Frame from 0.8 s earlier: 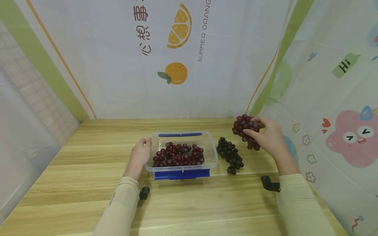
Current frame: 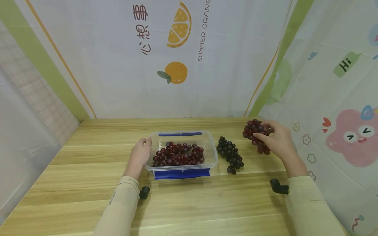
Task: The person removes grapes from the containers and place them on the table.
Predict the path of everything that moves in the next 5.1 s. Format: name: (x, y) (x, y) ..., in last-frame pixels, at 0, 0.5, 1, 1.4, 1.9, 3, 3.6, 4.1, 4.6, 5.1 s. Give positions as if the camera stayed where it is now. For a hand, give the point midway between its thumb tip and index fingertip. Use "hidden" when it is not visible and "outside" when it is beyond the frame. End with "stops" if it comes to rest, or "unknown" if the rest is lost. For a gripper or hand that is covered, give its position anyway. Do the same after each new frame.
red grape bunch: (257, 135) (261, 140) (264, 144) (264, 148) (264, 151) (263, 152) stops
right hand: (255, 129) (259, 135) (261, 139) (261, 143) (260, 148) (260, 148) (260, 148) (259, 142) (254, 134) (235, 129)

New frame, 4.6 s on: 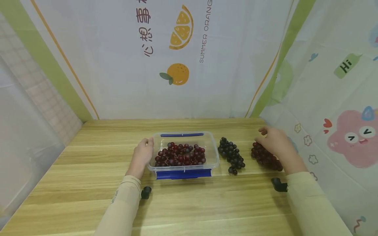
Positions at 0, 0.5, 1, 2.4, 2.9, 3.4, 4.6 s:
right hand: (255, 134) (236, 129) (220, 129) (192, 150) (193, 153) (194, 152) (194, 159)

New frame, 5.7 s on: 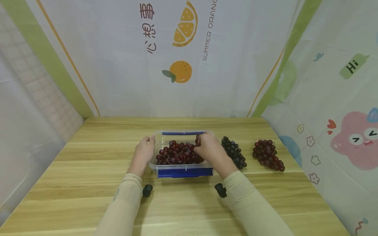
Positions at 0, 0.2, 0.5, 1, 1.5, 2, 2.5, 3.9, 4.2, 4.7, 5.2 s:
red grape bunch: (191, 153) (193, 152) (194, 150) (196, 147) (198, 143) (200, 141) (201, 139) (205, 134) (209, 132) (215, 129) (223, 129)
right hand: (194, 150) (195, 147) (196, 144) (198, 139) (200, 135) (202, 133) (204, 131) (210, 124) (213, 123) (219, 120) (227, 120)

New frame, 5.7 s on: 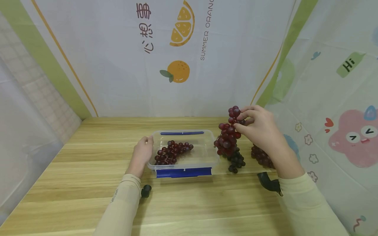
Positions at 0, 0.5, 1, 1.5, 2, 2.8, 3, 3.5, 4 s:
red grape bunch: (229, 134) (235, 140) (243, 145) (248, 151) (246, 166) (247, 180) (247, 182) (250, 188) (254, 194)
right hand: (234, 125) (241, 130) (248, 135) (254, 142) (251, 157) (249, 175) (249, 178) (256, 183) (249, 186)

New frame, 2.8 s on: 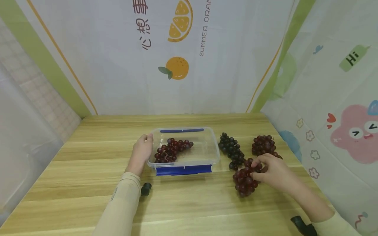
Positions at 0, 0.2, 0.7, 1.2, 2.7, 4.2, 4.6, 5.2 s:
red grape bunch: (247, 178) (247, 180) (250, 185) (255, 191) (244, 192) (248, 194) stops
right hand: (250, 172) (250, 175) (256, 181) (250, 184) (241, 181) (241, 177) (240, 158) (230, 145)

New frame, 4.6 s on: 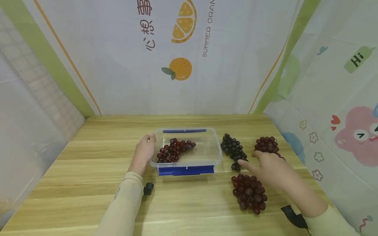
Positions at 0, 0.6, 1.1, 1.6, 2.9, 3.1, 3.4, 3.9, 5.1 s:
right hand: (243, 159) (233, 146) (217, 138) (193, 136) (166, 150) (166, 151) (168, 151) (171, 150) (168, 151)

